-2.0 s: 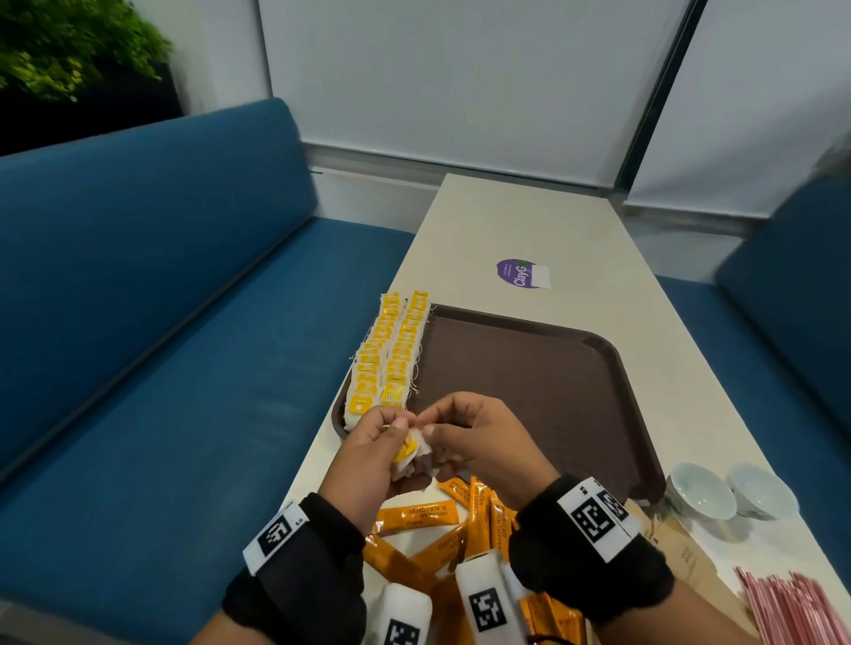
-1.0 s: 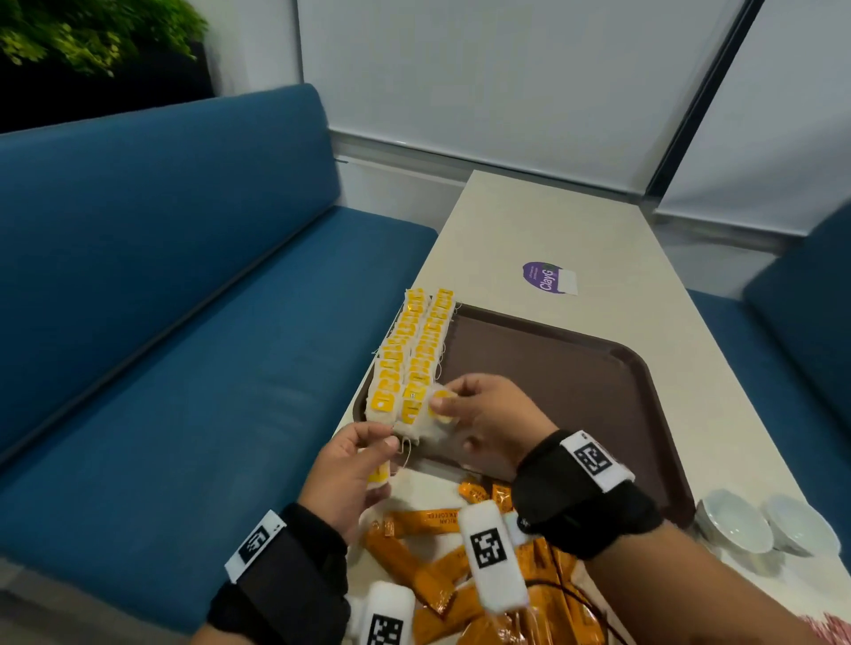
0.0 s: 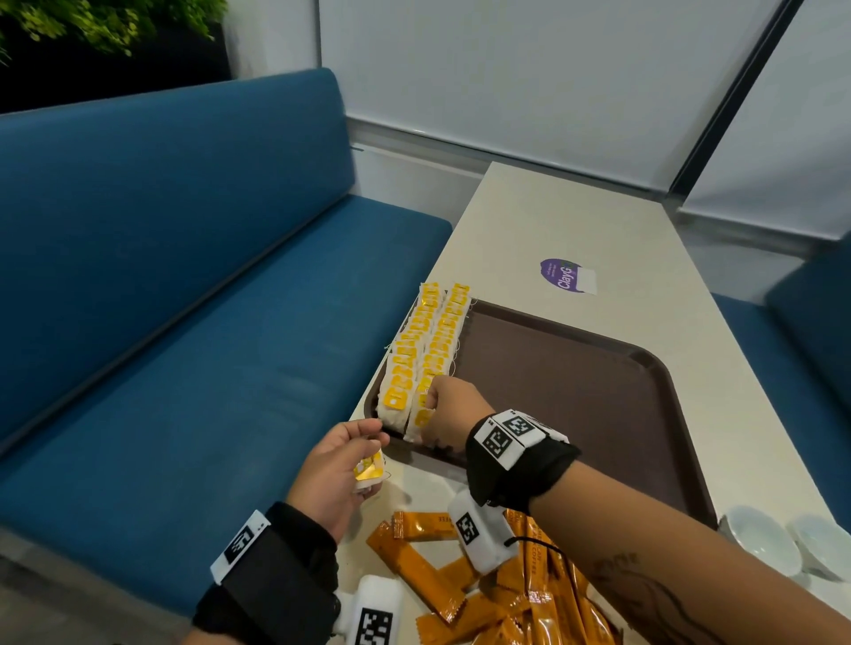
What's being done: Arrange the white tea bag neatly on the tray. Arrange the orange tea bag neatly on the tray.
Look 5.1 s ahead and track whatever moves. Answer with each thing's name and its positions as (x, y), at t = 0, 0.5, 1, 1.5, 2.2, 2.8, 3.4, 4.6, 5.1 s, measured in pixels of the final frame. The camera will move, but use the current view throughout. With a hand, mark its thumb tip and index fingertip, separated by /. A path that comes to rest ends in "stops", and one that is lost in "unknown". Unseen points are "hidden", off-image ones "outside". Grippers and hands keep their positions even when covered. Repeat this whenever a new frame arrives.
white tea bag with yellow tag: (420, 420) (423, 406) (424, 407) (433, 390) (433, 390) hidden hidden hidden hidden
white tea bag with yellow tag: (370, 468) (377, 467) (394, 463) (401, 446) (436, 411) (425, 417) stops
bunch of orange tea sachets: hidden hidden hidden hidden hidden hidden (472, 602) (502, 607) (514, 565)
left hand: (376, 441)/(385, 426) (381, 448)/(393, 423) (386, 443)/(408, 412) (397, 465)/(408, 395) (383, 422)/(385, 405) (393, 436)/(386, 409) outside/(485, 548) outside/(497, 525) (490, 609)/(510, 525)
right hand: (426, 423)/(430, 404) (414, 417)/(434, 389) (421, 403)/(438, 388) (399, 443)/(413, 417) (443, 417)/(444, 415) (425, 416)/(452, 404) outside (554, 625)/(517, 564) (551, 617)/(520, 545)

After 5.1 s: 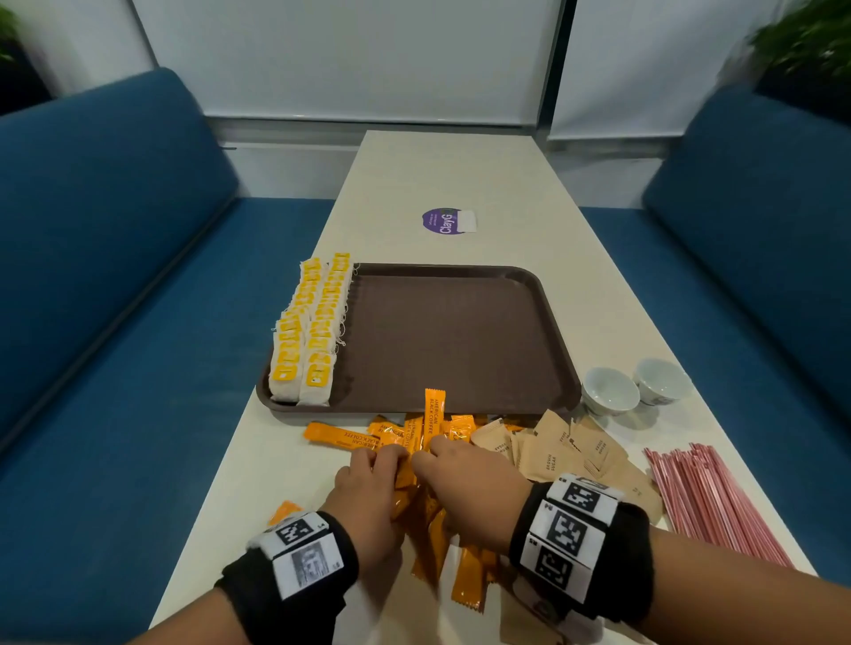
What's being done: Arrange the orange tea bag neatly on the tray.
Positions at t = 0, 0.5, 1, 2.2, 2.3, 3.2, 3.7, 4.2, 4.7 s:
bunch of orange tea sachets: (412, 476) (413, 459) (380, 452) (389, 421) (388, 422) (340, 391) (332, 386) (311, 376) (309, 360)
orange tea sachet: hidden hidden hidden hidden hidden hidden (352, 377) (377, 332) (380, 345)
left hand: (399, 518)/(407, 446) (397, 499)/(401, 441) (382, 490)/(384, 430) (385, 376)/(398, 370) (398, 390)/(392, 365) (357, 372)/(344, 347) (350, 369)/(355, 355) (333, 361)/(334, 347) (347, 340)/(340, 329)
right hand: (447, 505)/(413, 458) (445, 501)/(426, 461) (417, 470)/(427, 425) (378, 369)/(384, 369) (380, 355)/(379, 351) (344, 474)/(379, 356) (373, 401)/(372, 394) (409, 356)/(400, 358) (405, 365)/(399, 353)

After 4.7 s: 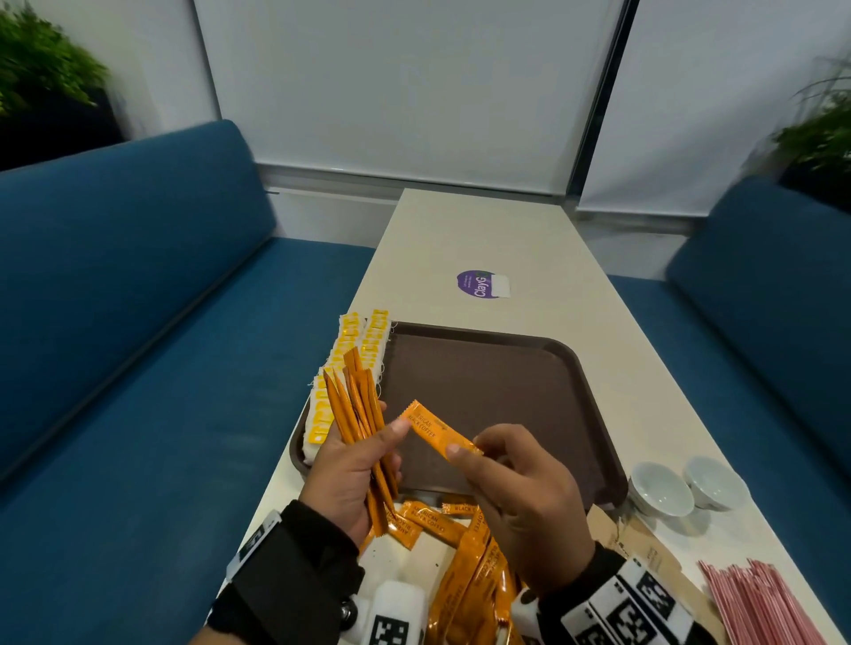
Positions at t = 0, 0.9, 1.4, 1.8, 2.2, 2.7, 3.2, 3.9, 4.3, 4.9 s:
bunch of orange tea sachets: (360, 436) (348, 412) (352, 424) (351, 429) (349, 435) (358, 438) (344, 447) (344, 424) (362, 429) (352, 440)
orange tea sachet: (440, 432) (428, 354) (416, 338) (414, 341) (415, 342) (407, 335) (415, 333) stops
orange tea sachet: hidden hidden hidden hidden hidden hidden (395, 398) (409, 399) (416, 399) (432, 341)
left hand: (402, 419)/(392, 403) (378, 392)/(376, 387) (381, 418)/(382, 406) (378, 427)/(380, 413) (377, 438)/(380, 421) (387, 436)/(382, 418) (374, 434)/(370, 428) (377, 411)/(367, 406) (397, 421)/(382, 410) (384, 423)/(376, 418)
right hand: (465, 457)/(456, 440) (451, 354)/(455, 348) (439, 332)/(434, 331) (440, 337)/(437, 334) (445, 335)/(445, 333) (405, 327)/(419, 332) (405, 357)/(403, 360) (450, 385)/(438, 383) (425, 373)/(432, 358) (450, 349)/(446, 340)

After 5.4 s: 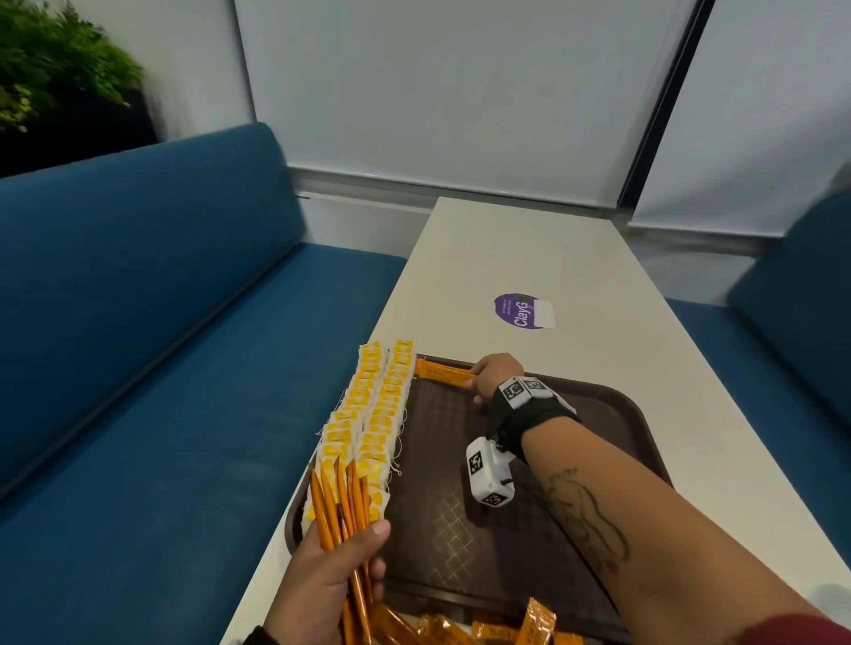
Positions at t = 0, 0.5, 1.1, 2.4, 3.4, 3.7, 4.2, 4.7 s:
orange tea sachet: hidden hidden hidden hidden (373, 527) (377, 506) (455, 386) (439, 383)
left hand: (386, 520)/(374, 502) (380, 521)/(367, 506) (384, 526)/(370, 510) (392, 526)/(383, 511) (382, 504)/(382, 481) (382, 490)/(381, 464) (397, 512)/(396, 485) (391, 520)/(391, 495)
right hand: (475, 380)/(471, 378) (464, 373)/(481, 377) (456, 382)/(480, 373) (457, 380)/(483, 373) (395, 579)/(408, 552) (406, 532)/(409, 538) (485, 391)/(480, 385) (469, 384)/(470, 379)

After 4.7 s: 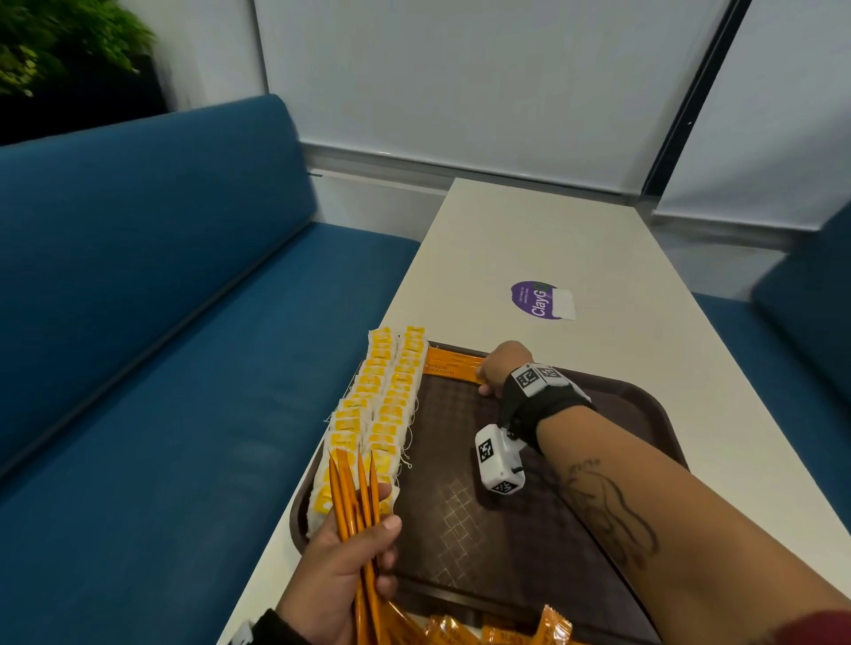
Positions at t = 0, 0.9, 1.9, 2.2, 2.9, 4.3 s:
bunch of orange tea sachets: (358, 529) (390, 538) (337, 560) (352, 552) (360, 557) (365, 552)
orange tea sachet: hidden (421, 510) (437, 549) (444, 526) (477, 393) (457, 382)
left hand: (400, 517)/(401, 490) (435, 541)/(422, 501) (360, 492)/(376, 509) (410, 537)/(395, 519) (407, 537)/(405, 524) (405, 541)/(412, 527)
right hand: (483, 374)/(485, 369) (407, 459)/(422, 468) (506, 539)/(502, 563) (512, 524)/(505, 483) (499, 411)/(490, 401) (489, 386)/(495, 376)

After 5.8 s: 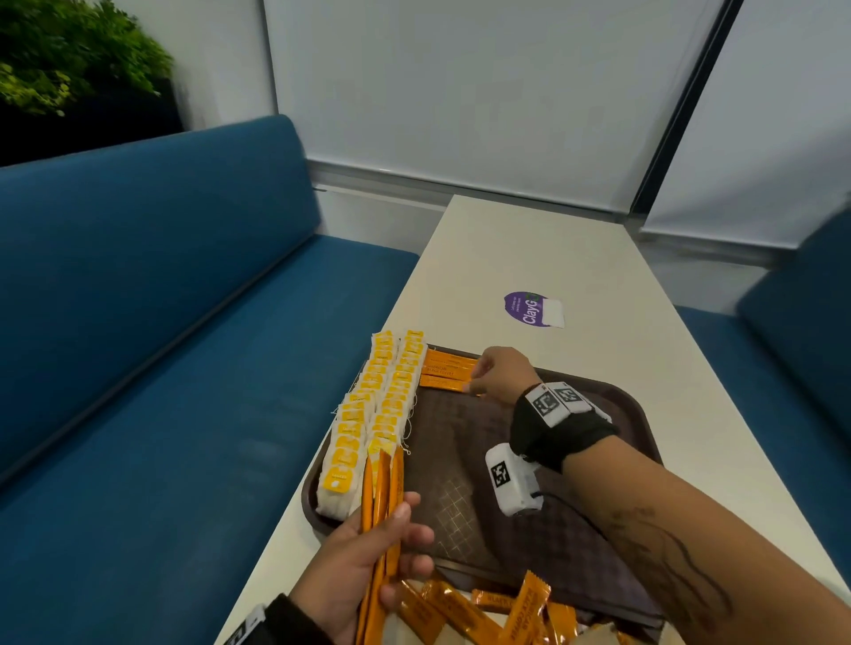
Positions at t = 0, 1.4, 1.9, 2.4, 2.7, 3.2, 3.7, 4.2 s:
bunch of orange tea sachets: (380, 525) (355, 517) (346, 511) (346, 511) (345, 511) (337, 511) stops
orange tea sachet: hidden (462, 386) (444, 400) (443, 397) (444, 397) (445, 386) stops
left hand: (411, 509)/(426, 498) (393, 505)/(394, 494) (386, 503)/(378, 490) stops
right hand: (462, 388)/(471, 381) (491, 387)/(486, 390) (456, 399)/(483, 396) (461, 403)/(466, 387) (459, 406)/(464, 392) (453, 393)/(461, 377) (456, 388)/(467, 373) (447, 385)/(479, 364)

